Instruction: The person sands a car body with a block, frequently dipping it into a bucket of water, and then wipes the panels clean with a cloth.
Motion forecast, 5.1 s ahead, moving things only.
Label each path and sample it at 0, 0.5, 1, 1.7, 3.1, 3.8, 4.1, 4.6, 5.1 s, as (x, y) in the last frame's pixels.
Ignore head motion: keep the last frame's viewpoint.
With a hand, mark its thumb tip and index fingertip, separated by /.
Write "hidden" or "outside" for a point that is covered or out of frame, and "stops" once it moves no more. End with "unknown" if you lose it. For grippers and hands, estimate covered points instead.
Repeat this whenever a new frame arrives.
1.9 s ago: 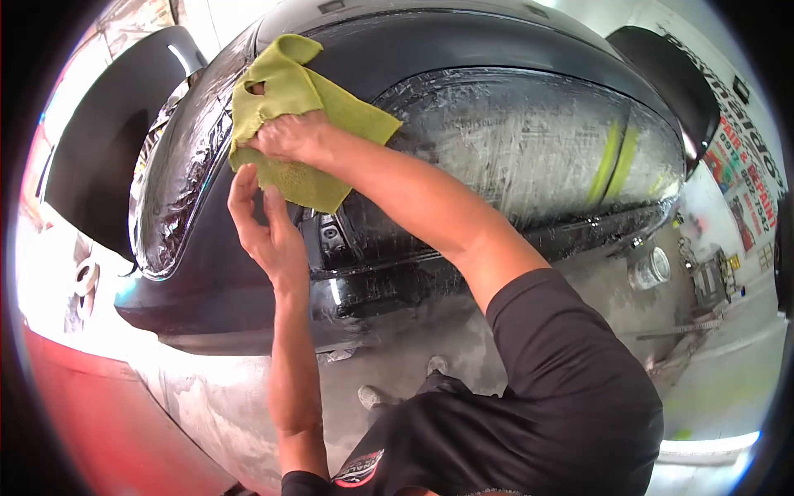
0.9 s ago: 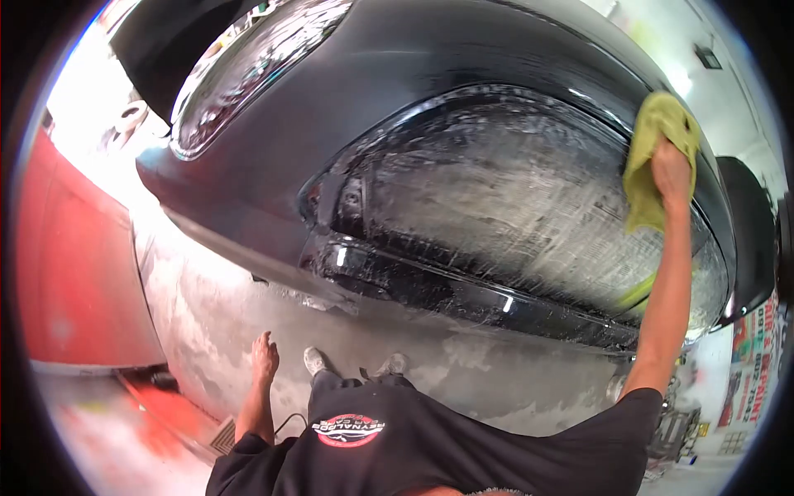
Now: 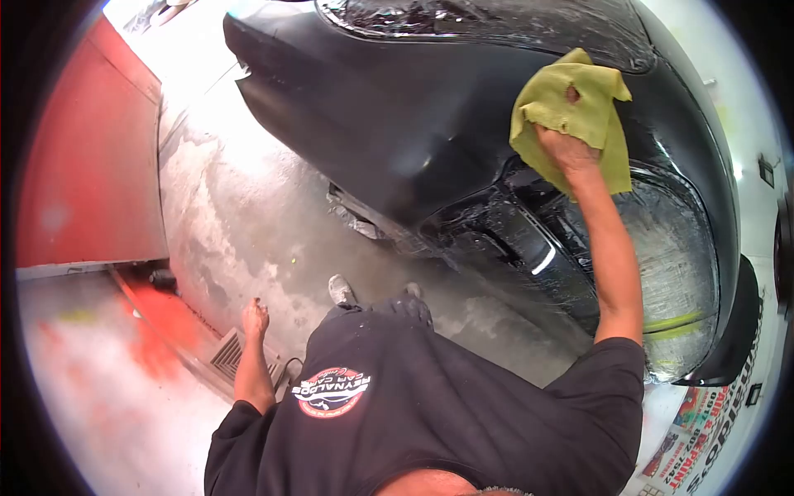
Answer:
yellow-green cloth: (571, 118) (397, 90) (307, 42) (245, 26) (469, 132) (545, 112) (440, 161) (358, 167) (412, 228)
left hand: (264, 307)/(258, 298) (265, 314)/(258, 307) (249, 317)/(245, 316) (225, 290)/(222, 292) outside (554, 41)/(588, 34) (548, 50)/(593, 37) (568, 35)/(600, 22) outside
right hand: (533, 107)/(547, 81) (362, 90)/(363, 74) (278, 46)/(275, 38) (227, 34)/(229, 34) (475, 108)/(524, 125) (569, 115)/(610, 131) (461, 170)/(482, 176) (368, 150)/(382, 159) (427, 220)/(437, 231)

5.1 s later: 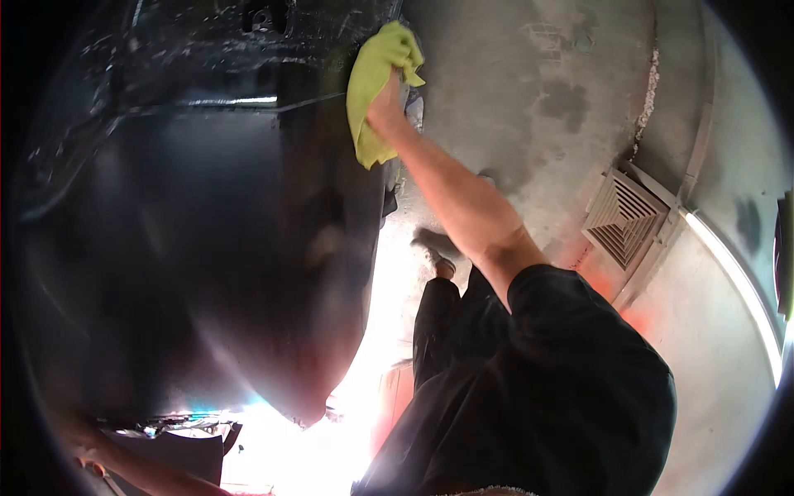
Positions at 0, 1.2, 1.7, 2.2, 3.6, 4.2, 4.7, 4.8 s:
yellow-green cloth: (378, 89) (366, 191) (343, 355) (261, 263) (353, 221) (424, 259) (647, 40) (660, 12)
right hand: (351, 76)/(359, 49) (345, 179)/(360, 147) (327, 358)/(320, 338) (214, 287)/(215, 261) (334, 250)/(325, 234) (410, 257)/(395, 246) (648, 29)/(630, 24) (666, 5)/(649, 2)

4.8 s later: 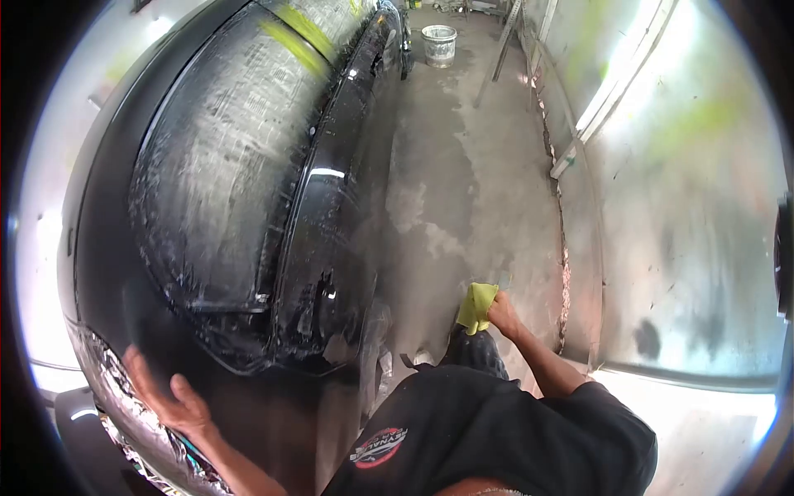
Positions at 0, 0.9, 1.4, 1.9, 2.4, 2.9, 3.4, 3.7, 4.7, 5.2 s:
yellow-green cloth: (476, 305) (499, 96) (490, 43) (464, 6) outside outside outside outside (442, 46) (440, 36)
left hand: (176, 366)/(143, 347) (432, 128)/(429, 119) (459, 39)/(460, 35) (438, 24)/(436, 22) (421, 10)/(420, 10) (412, 9)/(407, 9) (421, 4)/(417, 5) (423, 7)/(419, 8) (450, 26)/(449, 29) (447, 32)/(446, 34)
right hand: (478, 300)/(473, 301) (502, 95)/(497, 95) (492, 40)/(489, 42) (465, 5)/(462, 6) outside outside outside outside (443, 46)/(444, 47) (437, 49)/(438, 53)

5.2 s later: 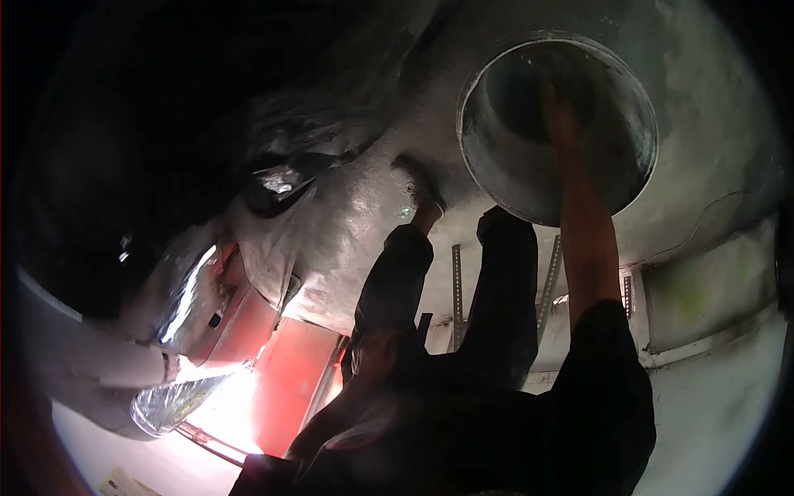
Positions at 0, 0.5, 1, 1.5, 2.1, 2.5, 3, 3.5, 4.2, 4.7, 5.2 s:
yellow-green cloth: (562, 132) (564, 163) (562, 227) (454, 371) (327, 440) outside (85, 391) hidden hidden hidden hidden
dark sandpaper sheet: hidden hidden (563, 247) (582, 352) (664, 319) hidden hidden hidden hidden hidden hidden
left hand: (393, 343)/(396, 332) (380, 324)/(384, 317) (497, 222)/(488, 177) (458, 381)/(464, 291) (263, 433)/(291, 403) outside outside/(110, 475) unknown
right hand: (546, 90)/(547, 86) (541, 109)/(546, 104) (620, 279)/(603, 256) (599, 442)/(587, 296) (622, 387)/(630, 303) outside/(166, 494) (130, 407)/(91, 409) unknown

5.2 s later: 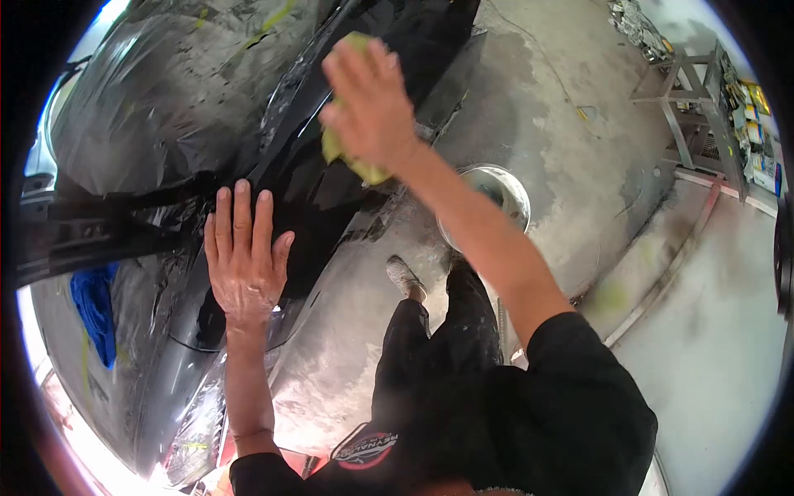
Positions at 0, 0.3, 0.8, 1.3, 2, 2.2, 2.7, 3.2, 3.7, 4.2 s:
yellow-green cloth: (351, 118) (435, 61) (426, 113) (445, 85) (289, 256) (254, 310) (266, 325) (257, 361) (239, 392) (232, 427)
right hand: (323, 117)/(330, 64) (453, 14)/(471, 1) (450, 73)/(471, 63) (470, 40)/(485, 35) (277, 306)/(265, 284) (260, 341)/(245, 317) (278, 348)/(254, 340) (268, 369)/(249, 377) (250, 395)/(237, 403) (238, 429)/(228, 431)

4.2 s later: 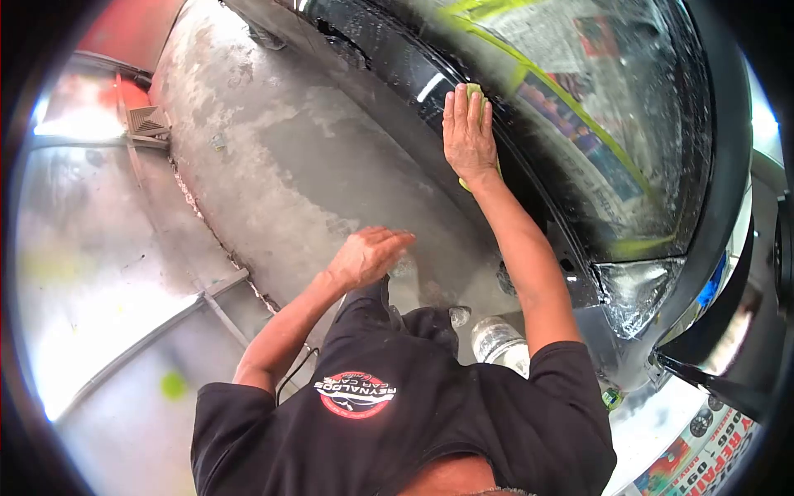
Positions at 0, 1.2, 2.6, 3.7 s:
yellow-green cloth: (471, 124) (330, 2) (528, 241) (489, 365)
left hand: (399, 251)/(409, 238) (249, 147)/(255, 139) (473, 203)/(491, 211) (537, 252)/(554, 263)
right hand: (452, 123)/(454, 95) (304, 12)/outside (545, 237)/(571, 255) (496, 369)/(514, 373)

